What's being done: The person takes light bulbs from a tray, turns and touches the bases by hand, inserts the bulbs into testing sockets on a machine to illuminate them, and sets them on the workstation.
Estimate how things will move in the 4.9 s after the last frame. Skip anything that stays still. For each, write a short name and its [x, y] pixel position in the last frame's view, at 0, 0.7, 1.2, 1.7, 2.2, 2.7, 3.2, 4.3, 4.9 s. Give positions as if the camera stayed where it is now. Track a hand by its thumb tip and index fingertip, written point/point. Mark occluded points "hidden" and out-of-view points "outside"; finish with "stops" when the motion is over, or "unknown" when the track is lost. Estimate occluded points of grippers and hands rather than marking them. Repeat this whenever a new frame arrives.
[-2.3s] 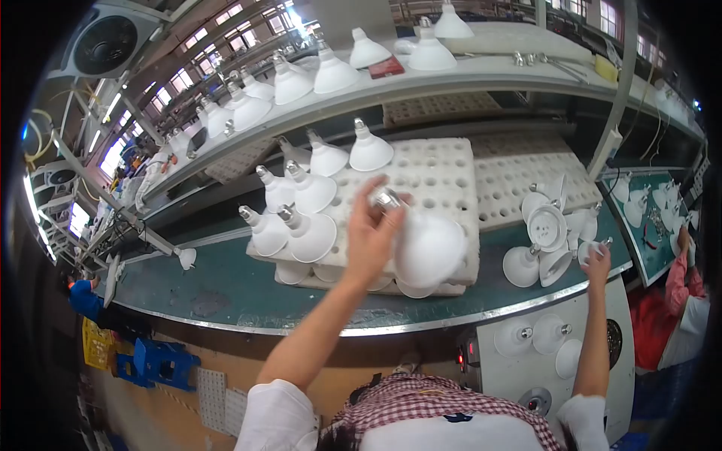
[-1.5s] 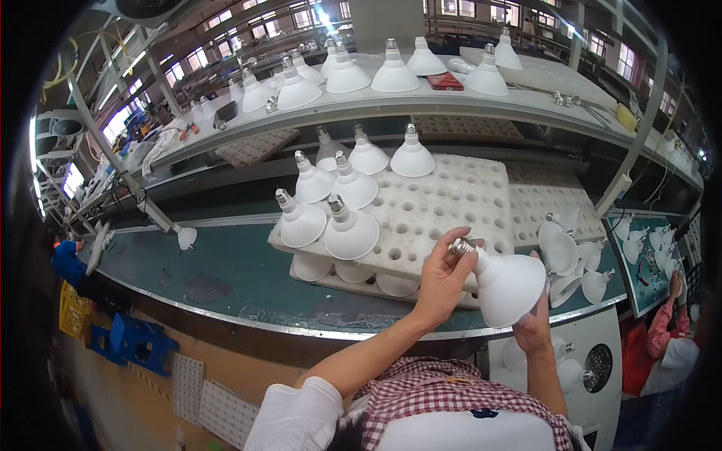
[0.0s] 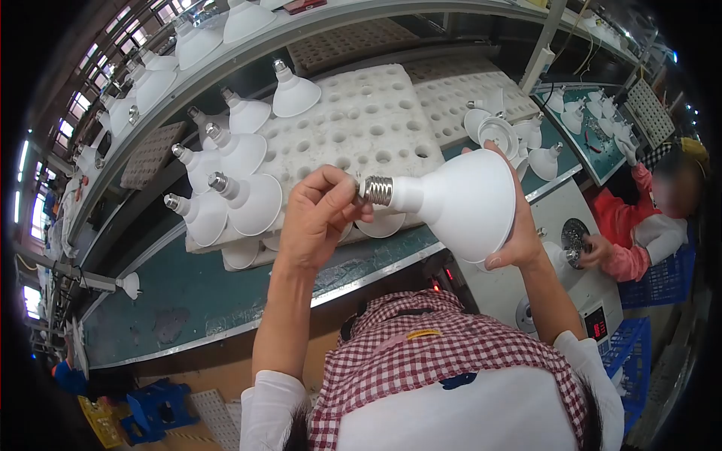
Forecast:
white light bulb: [463, 205] [573, 257] [580, 333] [578, 370] [571, 362] [555, 311] [543, 303] [507, 207] [572, 222]
white light bulb: [250, 201] [250, 201] [367, 239] [494, 279] [488, 286] [483, 287] [473, 278] [451, 272] [500, 261]
left hand: [346, 181]/[354, 187] [218, 199]/[196, 191] unknown
right hand: [488, 266]/[489, 144] [579, 284]/[586, 249] unknown

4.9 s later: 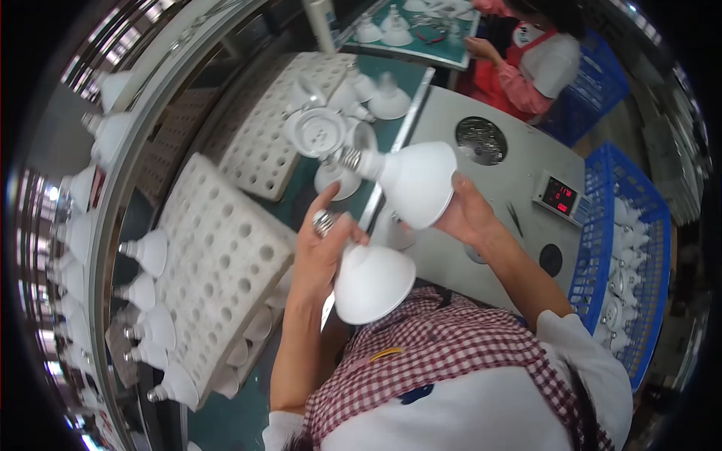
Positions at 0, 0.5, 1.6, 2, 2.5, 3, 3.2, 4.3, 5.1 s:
white light bulb: [415, 180] [452, 135] [433, 140] [427, 141] [427, 141] [427, 141] [427, 141] hidden hidden
white light bulb: [370, 280] [386, 292] [451, 198] [567, 251] [557, 251] [535, 236] [499, 234] [490, 180] [437, 135]
white light bulb: [149, 251] [149, 251] [155, 246] [151, 246] [160, 248] [270, 260] [352, 274] [375, 285] [374, 246]
left hand: [346, 218]/[337, 192] [340, 260]/[325, 251] [141, 238]/[121, 254] [139, 233]/[133, 245] [146, 241]/[145, 253] [268, 256]/[263, 238] [330, 259]/[322, 242] [364, 282]/[349, 262] [340, 224]/[335, 211]
right hand: [461, 166]/[420, 158] [468, 128]/[449, 129] [480, 206]/[448, 184] [557, 265]/[582, 228] [553, 264]/[568, 235] [534, 257]/[541, 214] [500, 259]/[500, 214] [533, 170]/[485, 161] [457, 135]/[444, 138]

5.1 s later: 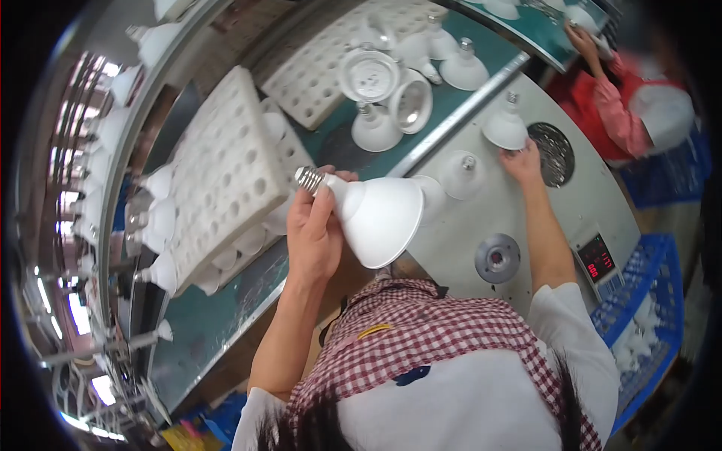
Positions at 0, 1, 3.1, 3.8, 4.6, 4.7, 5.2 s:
white light bulb: [375, 216] [318, 131] [262, 121] [263, 119] [258, 122] [257, 122] [247, 116]
left hand: [326, 189]/[331, 170] [275, 195]/[296, 170] unknown
right hand: [525, 137]/[512, 133] [381, 147]/[371, 132] [309, 106]/[298, 82] [308, 106]/[300, 80] [303, 107]/[295, 82] [300, 106]/[293, 81] [292, 98]/[281, 75]

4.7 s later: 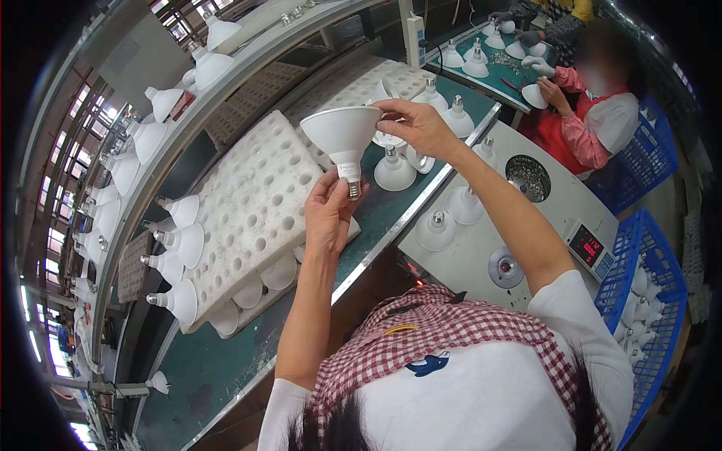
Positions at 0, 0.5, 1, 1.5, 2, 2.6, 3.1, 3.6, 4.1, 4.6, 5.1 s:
white light bulb: [343, 135] [337, 129] [365, 172] [352, 244] [341, 235] [423, 211] [554, 269] [576, 301] [573, 295] [511, 256] [510, 254]
white light bulb: [185, 244] [185, 244] [185, 244] [185, 244] [185, 244] [190, 230] [343, 200] [451, 261] [449, 258] [426, 263] [415, 259]
right hand: [381, 125]/[372, 110] [376, 119]/[366, 104] [397, 182]/[376, 139] [369, 273]/[345, 202] [351, 260]/[344, 198] [443, 215]/[431, 192] [554, 289]/[579, 263] [566, 311]/[589, 286] [565, 307]/[583, 281] [505, 279]/[514, 235] [510, 273]/[516, 229]

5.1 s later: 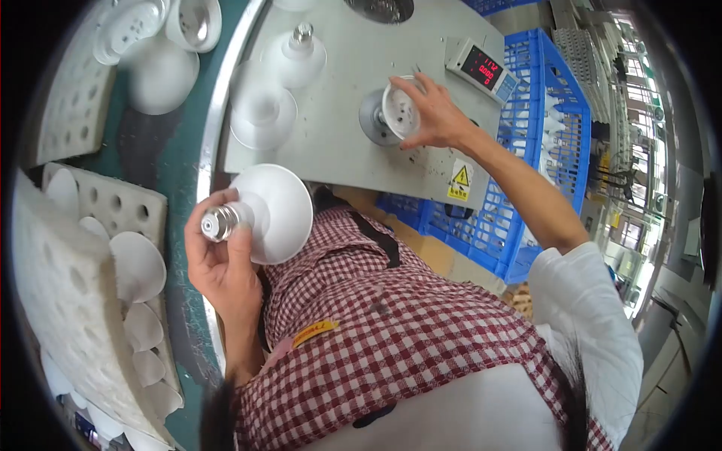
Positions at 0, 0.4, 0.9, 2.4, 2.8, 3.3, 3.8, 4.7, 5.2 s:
white light bulb: [400, 110] [451, 36] [360, 13] [331, 22] stops
white light bulb: [266, 214] [333, 265] [315, 262] [420, 79] [484, 90] [505, 148] [484, 135] [393, 112] [382, 112]
white light bulb: hidden hidden hidden hidden hidden [411, 202] [380, 174] [298, 194] [260, 202]
left hand: [242, 225]/[217, 197] [294, 302]/[235, 243] [243, 319]/[189, 270] unknown
right hand: [411, 138]/[402, 73] [527, 42]/[461, 18] [398, 6]/[368, 8] [531, 117]/[419, 33] [534, 125]/[511, 65] [492, 161]/[518, 125] [476, 151]/[489, 114] [396, 145]/[388, 84] [391, 137]/[375, 81]

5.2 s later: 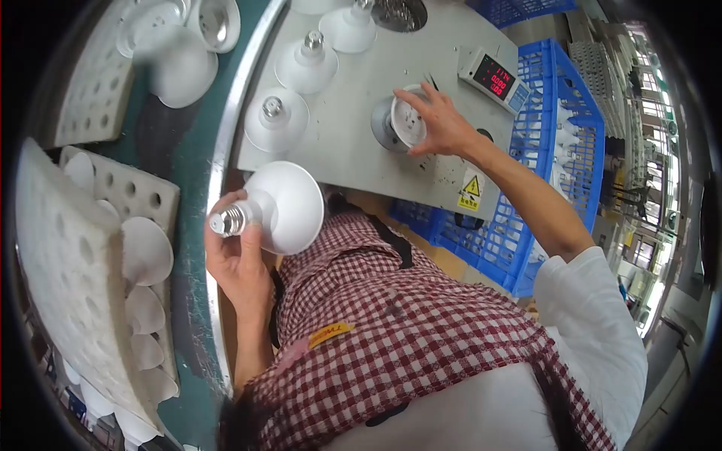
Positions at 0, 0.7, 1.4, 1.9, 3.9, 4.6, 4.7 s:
white light bulb: [408, 120] [485, 10] outside stops
white light bulb: [280, 209] [341, 239] [328, 197] [378, 135] [466, 205] [464, 229] [459, 226]
white light bulb: [142, 437] [142, 437] [142, 437] [142, 437] [165, 446] [321, 301] [319, 294]
left hand: [254, 222]/[234, 197] [304, 265]/[262, 222] [299, 251]/[239, 233] [246, 177]/[223, 115] unknown
right hand: [417, 147]/[402, 87] [524, 16]/outside outside [474, 170]/[349, 66] [583, 255]/[405, 61] [556, 305]/[461, 107] [536, 301]/[463, 103]

